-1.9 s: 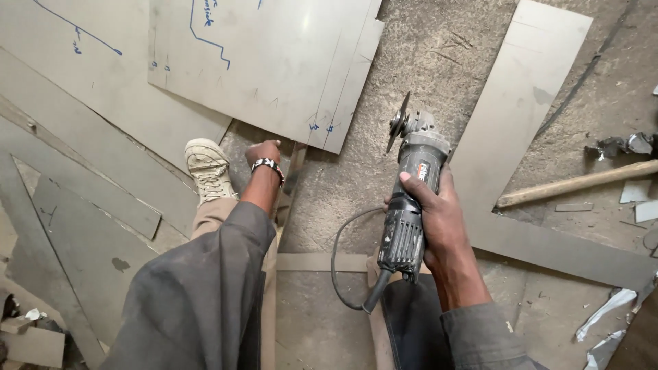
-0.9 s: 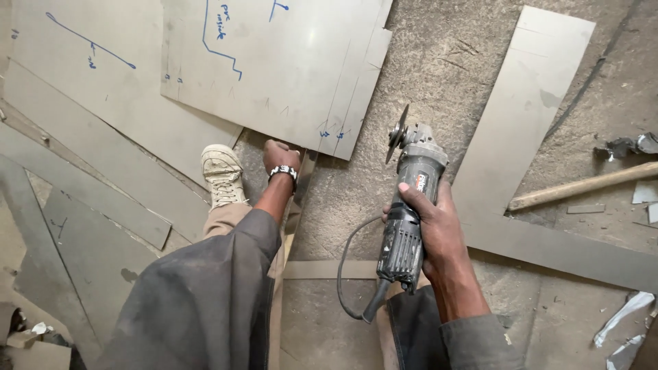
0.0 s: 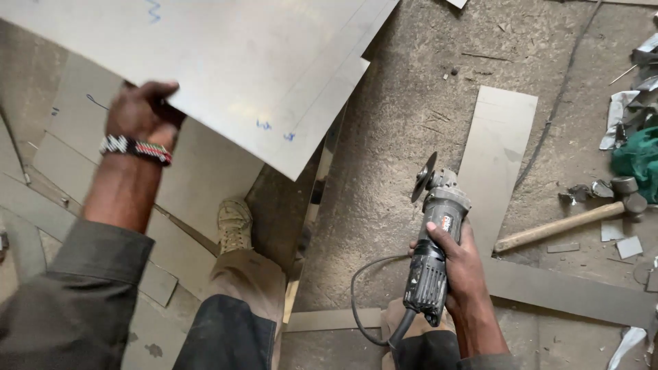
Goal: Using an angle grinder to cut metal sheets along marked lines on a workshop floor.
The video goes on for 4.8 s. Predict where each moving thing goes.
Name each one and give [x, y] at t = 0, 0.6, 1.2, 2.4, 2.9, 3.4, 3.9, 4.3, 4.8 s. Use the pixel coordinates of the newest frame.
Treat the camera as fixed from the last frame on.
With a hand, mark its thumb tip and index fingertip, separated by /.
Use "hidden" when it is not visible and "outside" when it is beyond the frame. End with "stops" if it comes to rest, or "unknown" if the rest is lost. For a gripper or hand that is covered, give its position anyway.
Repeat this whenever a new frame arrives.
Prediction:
grey corded angle grinder: [437, 238] [492, 234] [503, 240] [415, 206] [405, 198] [416, 212] [383, 188] [351, 179] [361, 174]
metal sheet with blue markings and one white face: [231, 51] outside [331, 116] [303, 126] [287, 127] [287, 121] stops
left hand: [175, 87]/[160, 87] outside [307, 61]/[289, 32] [247, 198]/[259, 208] [265, 227]/[262, 234] [373, 231]/[367, 238] [387, 198]/[360, 217] [340, 187]/[327, 207] [353, 187]/[344, 194]
right hand: [429, 224]/[440, 214] [496, 216]/[513, 204] [504, 224]/[517, 220] [404, 195]/[417, 184] [393, 189]/[414, 172] [409, 190]/[418, 186] [369, 166]/[409, 167] [334, 163]/[381, 166] [349, 161]/[390, 161]

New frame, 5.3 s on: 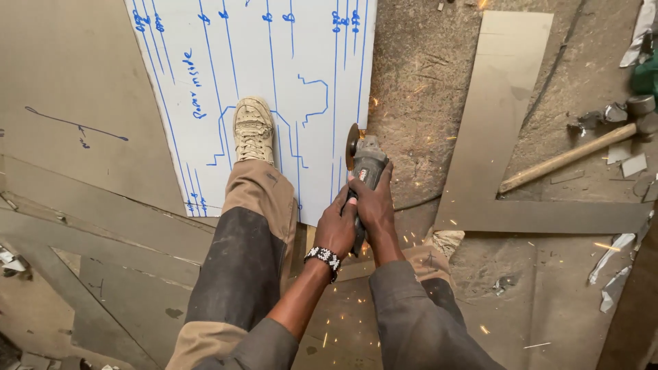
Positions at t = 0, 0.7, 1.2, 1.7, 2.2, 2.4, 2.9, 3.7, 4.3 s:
grey corded angle grinder: [363, 185] [359, 174] [355, 166] [360, 156] [361, 147] [363, 146] [362, 140] [360, 128] [362, 124]
left hand: [356, 199]/[351, 182] [347, 189]/[345, 174] [347, 188]/[345, 171] [349, 173]/[346, 158] [348, 166]/[345, 151] [349, 165]/[346, 151] [348, 160]/[345, 145] [348, 148]/[344, 134] [349, 152]/[348, 132]
right hand: [349, 178]/[390, 160] [340, 167]/[382, 148] [340, 159]/[386, 140] [345, 148]/[389, 132] [346, 141]/[390, 123] [346, 139]/[391, 121] [348, 133]/[391, 116] [345, 119]/[392, 104] [348, 115]/[392, 100]

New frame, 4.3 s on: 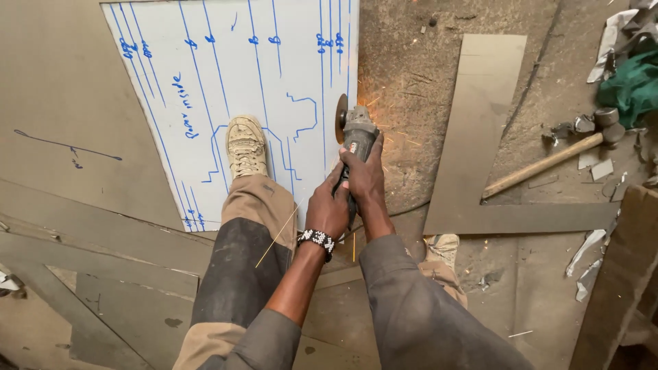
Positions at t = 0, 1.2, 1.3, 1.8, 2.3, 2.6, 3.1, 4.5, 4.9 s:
grey corded angle grinder: [355, 156] [352, 128] [350, 127] [351, 129] [352, 122] [352, 116] [351, 101] [351, 85] [349, 73]
left hand: [344, 184]/[342, 163] [340, 158]/[338, 137] [339, 157]/[336, 135] [342, 164]/[340, 139] [342, 159]/[340, 135] [341, 155]/[338, 130] [341, 142]/[338, 117] [339, 132]/[336, 104] [336, 125]/[334, 94]
right hand: [342, 150]/[381, 132] [338, 122]/[379, 105] [337, 120]/[379, 103] [336, 123]/[379, 105] [337, 115]/[377, 98] [337, 111]/[379, 94] [336, 97]/[378, 79] [334, 81]/[377, 63] [333, 70]/[376, 52]

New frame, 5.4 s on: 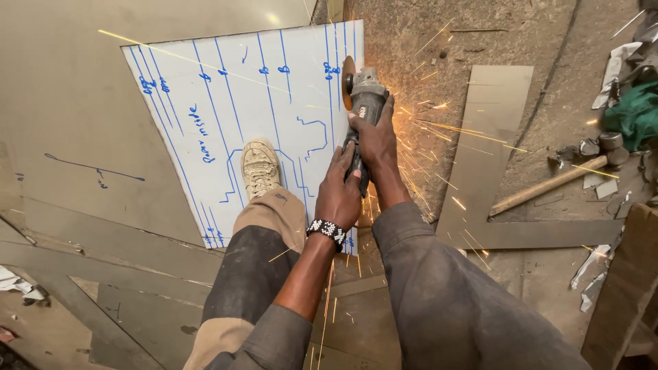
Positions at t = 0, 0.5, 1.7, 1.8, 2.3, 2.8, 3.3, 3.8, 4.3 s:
grey corded angle grinder: [366, 117] [366, 111] [361, 99] [359, 95] [358, 91] [360, 86] [360, 75] [357, 71] [357, 69]
left hand: [355, 170]/[350, 139] [354, 169]/[351, 137] [360, 161]/[347, 130] [357, 161]/[346, 129] [359, 163]/[343, 123] [344, 176]/[345, 122] [342, 169]/[345, 113] [341, 168]/[343, 109] [343, 164]/[343, 105]
right hand: [350, 114]/[391, 93] [350, 108]/[392, 86] [344, 96]/[387, 76] [343, 94]/[388, 72] [342, 87]/[386, 65] [345, 84]/[388, 62] [348, 71]/[393, 50] stops

